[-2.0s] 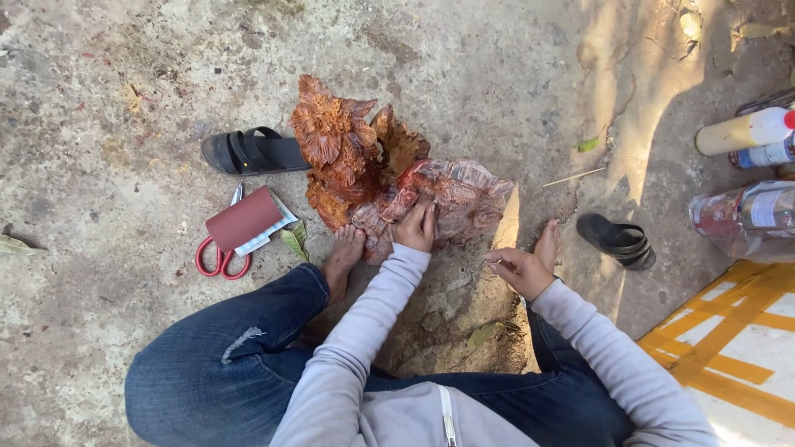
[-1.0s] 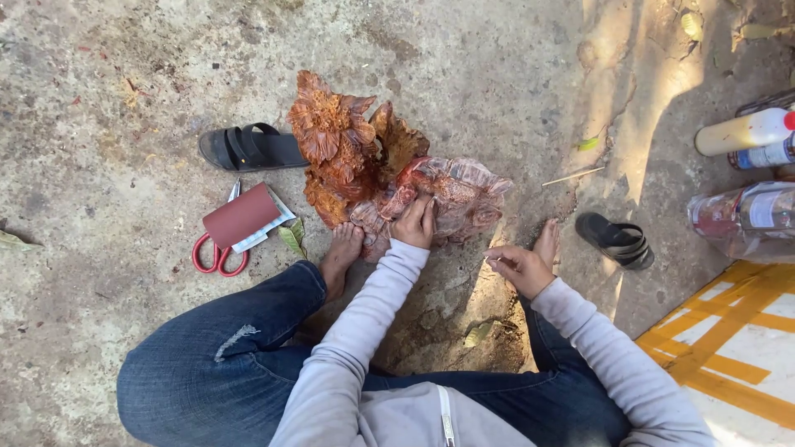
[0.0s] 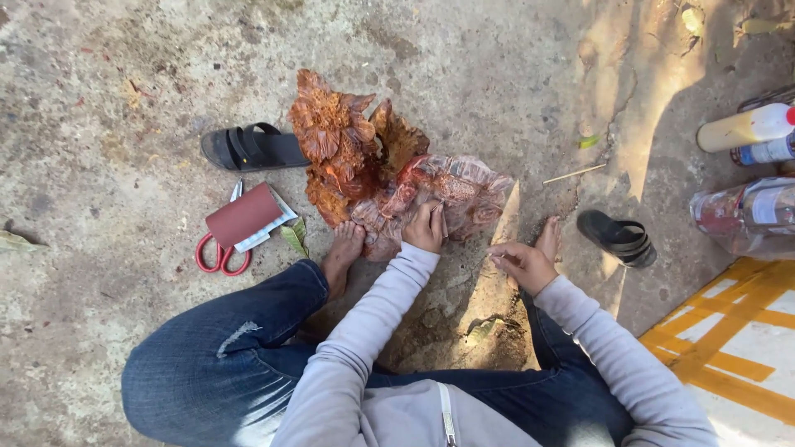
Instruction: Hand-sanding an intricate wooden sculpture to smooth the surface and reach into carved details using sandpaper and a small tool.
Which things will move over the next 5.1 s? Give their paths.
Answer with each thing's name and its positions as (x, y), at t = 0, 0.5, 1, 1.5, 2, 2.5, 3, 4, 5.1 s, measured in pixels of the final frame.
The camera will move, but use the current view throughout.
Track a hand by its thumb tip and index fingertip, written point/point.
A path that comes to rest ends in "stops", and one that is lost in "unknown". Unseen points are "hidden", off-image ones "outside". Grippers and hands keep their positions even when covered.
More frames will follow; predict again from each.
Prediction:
small folded sandpaper piece: (443, 220) (437, 219) (443, 219) (434, 214) (434, 221) (465, 241) (478, 218) (476, 212) (478, 246)
left hand: (439, 209)/(440, 207) (434, 204)/(431, 205) (440, 203)/(440, 205) (430, 198)/(429, 202) (428, 207)/(429, 208) (466, 247)/(471, 230) (414, 234)/(457, 202) (378, 192)/(408, 173) (385, 166)/(382, 103)
right hand: (496, 260)/(492, 247) (496, 261)/(489, 251) (495, 261)/(489, 253) (496, 264)/(491, 253) (490, 261)/(488, 254) (461, 259)/(473, 234) (472, 214)/(472, 208) (472, 204)/(477, 196) (474, 234)/(477, 232)

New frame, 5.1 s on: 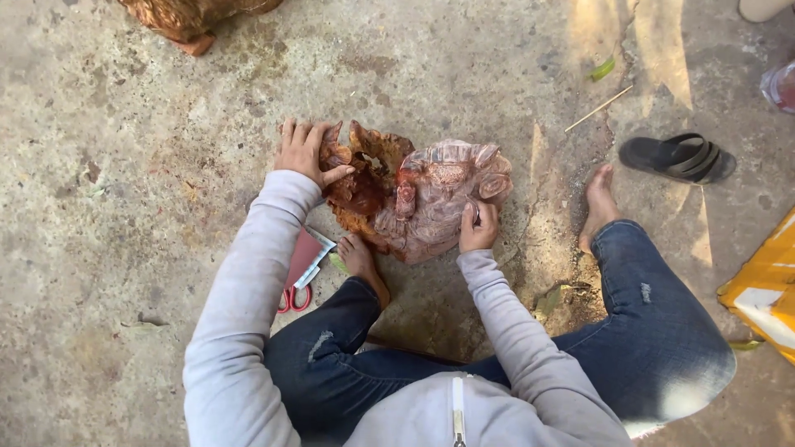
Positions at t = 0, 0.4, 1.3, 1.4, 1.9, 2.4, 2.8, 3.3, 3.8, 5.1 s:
carved wooden sculpture: (395, 189) (397, 189) (399, 189) (398, 189) (399, 192) (398, 193) (395, 194) (396, 205) (432, 177) (413, 179)
small folded sandpaper piece: (476, 214) (448, 207) (431, 214) (434, 216) (453, 215) (477, 198) (509, 162) (494, 149) hidden (469, 106)
left hand: (353, 176)/(330, 127) (350, 176)/(326, 129) (346, 174)/(323, 128) (344, 173)/(322, 128) (342, 174)/(317, 126) (341, 179)/(316, 124) (339, 176)/(316, 128) (342, 187)/(316, 136) (404, 208)/(360, 180) (388, 205)/(353, 166)
right hand: (467, 204)/(469, 201) (448, 217)/(449, 202) (434, 223)/(430, 206) (437, 224)/(428, 210) (468, 220)/(449, 206) (480, 204)/(478, 188) (511, 165)/(506, 156) (498, 166)/(492, 152) (493, 63)/(493, 63) (465, 133)/(462, 112)

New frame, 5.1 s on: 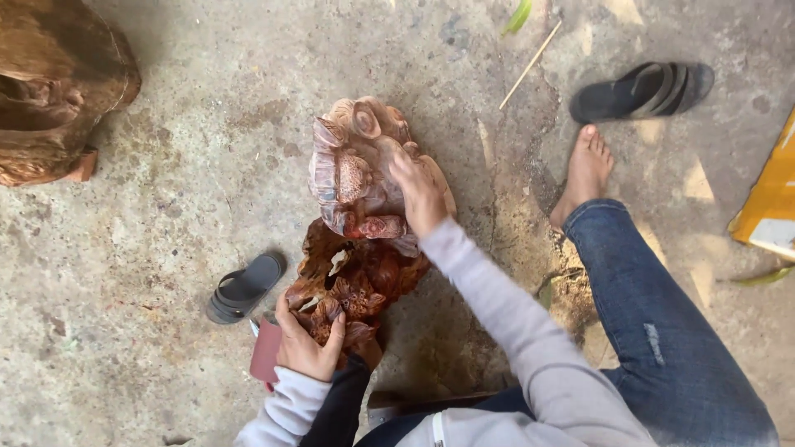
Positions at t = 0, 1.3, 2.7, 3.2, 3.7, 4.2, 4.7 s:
small folded sandpaper piece: (390, 151) (411, 175) (403, 191) (405, 192) (404, 193) (410, 165) (414, 170)
left hand: (339, 320)/(281, 295) (342, 328)/(282, 300) (351, 322)/(295, 294) (352, 325)/(297, 295) (343, 326)/(286, 298) stops
right hand: (398, 184)/(385, 163) (409, 195)/(402, 174) (408, 189)/(402, 182) (392, 192)/(403, 182) (395, 188)/(412, 198) (400, 163)/(405, 170) (403, 165)/(412, 178)

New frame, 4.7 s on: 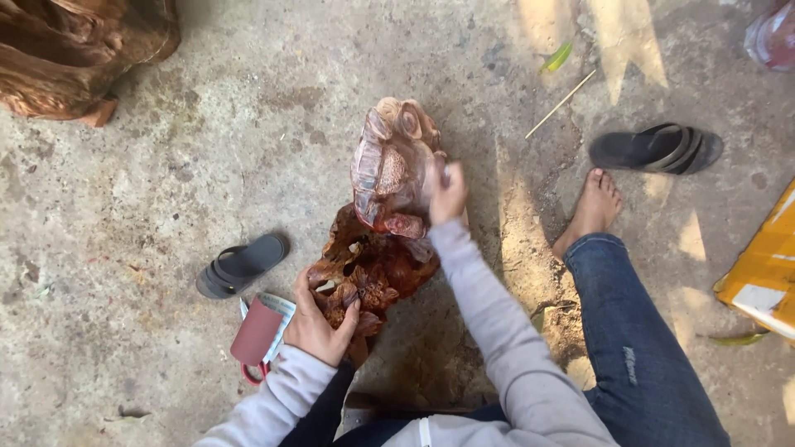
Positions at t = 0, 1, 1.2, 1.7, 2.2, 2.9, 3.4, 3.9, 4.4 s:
small folded sandpaper piece: (442, 171) (433, 192) (446, 150) (454, 163) (438, 188) (424, 196) (414, 199) (427, 190) (431, 196)
left hand: (354, 304)/(303, 268) (358, 305)/(304, 269) (357, 304)/(304, 270) (357, 305)/(307, 268) (353, 304)/(303, 268) (359, 306)/(313, 270) stops
right hand: (432, 165)/(438, 178) (424, 186)/(431, 195) (437, 145)/(441, 155) (444, 156)/(444, 163) (428, 186)/(441, 202) (417, 196)/(430, 198) (413, 195)/(415, 194) (427, 185)/(427, 187) (434, 190)/(432, 192)

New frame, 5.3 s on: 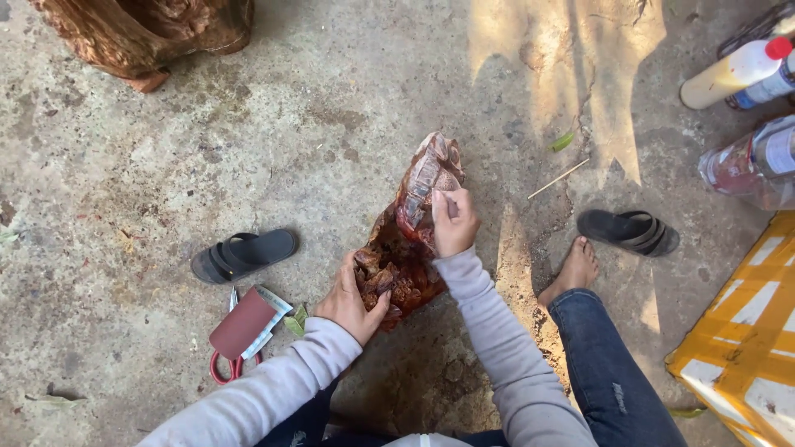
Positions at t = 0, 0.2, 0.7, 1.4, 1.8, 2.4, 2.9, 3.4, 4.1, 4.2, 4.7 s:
carved wooden sculpture: (410, 233) (410, 238) (406, 234) (412, 265) (411, 232) (435, 233) stops
small folded sandpaper piece: (447, 204) (454, 173) (444, 196) (463, 274) (460, 263) (462, 246) (473, 247) (473, 229) (470, 240) (473, 241) (463, 217)
left hand: (385, 294)/(352, 254) (384, 293)/(352, 253) (388, 290)/(353, 246) (386, 317)/(359, 250) (361, 280)/(351, 236) (385, 302)/(371, 256) (388, 299)/(379, 263) stops
right hand: (434, 194)/(441, 198) (442, 165)/(448, 171) (435, 187)/(440, 192) (468, 256)/(471, 260) (464, 250)/(464, 255) (456, 232)/(457, 238) (467, 236)/(465, 240) (464, 221)/(469, 231) (461, 230)/(465, 240) (464, 232)/(469, 243) (453, 235)/(462, 241)

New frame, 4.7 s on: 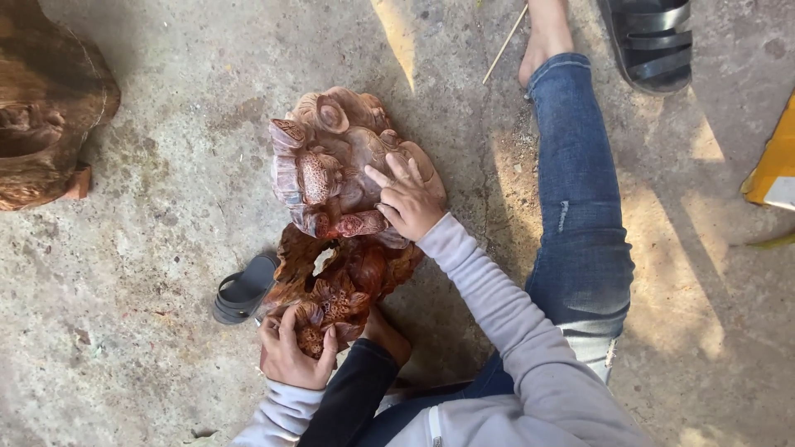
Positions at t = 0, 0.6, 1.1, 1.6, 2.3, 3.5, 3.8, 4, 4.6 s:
small folded sandpaper piece: (383, 180) (386, 185) (407, 177) (408, 186) (407, 162) (413, 183) (413, 181) (415, 165) (430, 193)
right hand: (383, 205)/(394, 208) (368, 180)/(382, 180) (389, 170)/(396, 172) (395, 180)/(403, 184) (395, 163)/(400, 160) (406, 185)/(404, 179) (406, 181)/(405, 178) (402, 164)/(409, 167) (416, 193)/(417, 188)

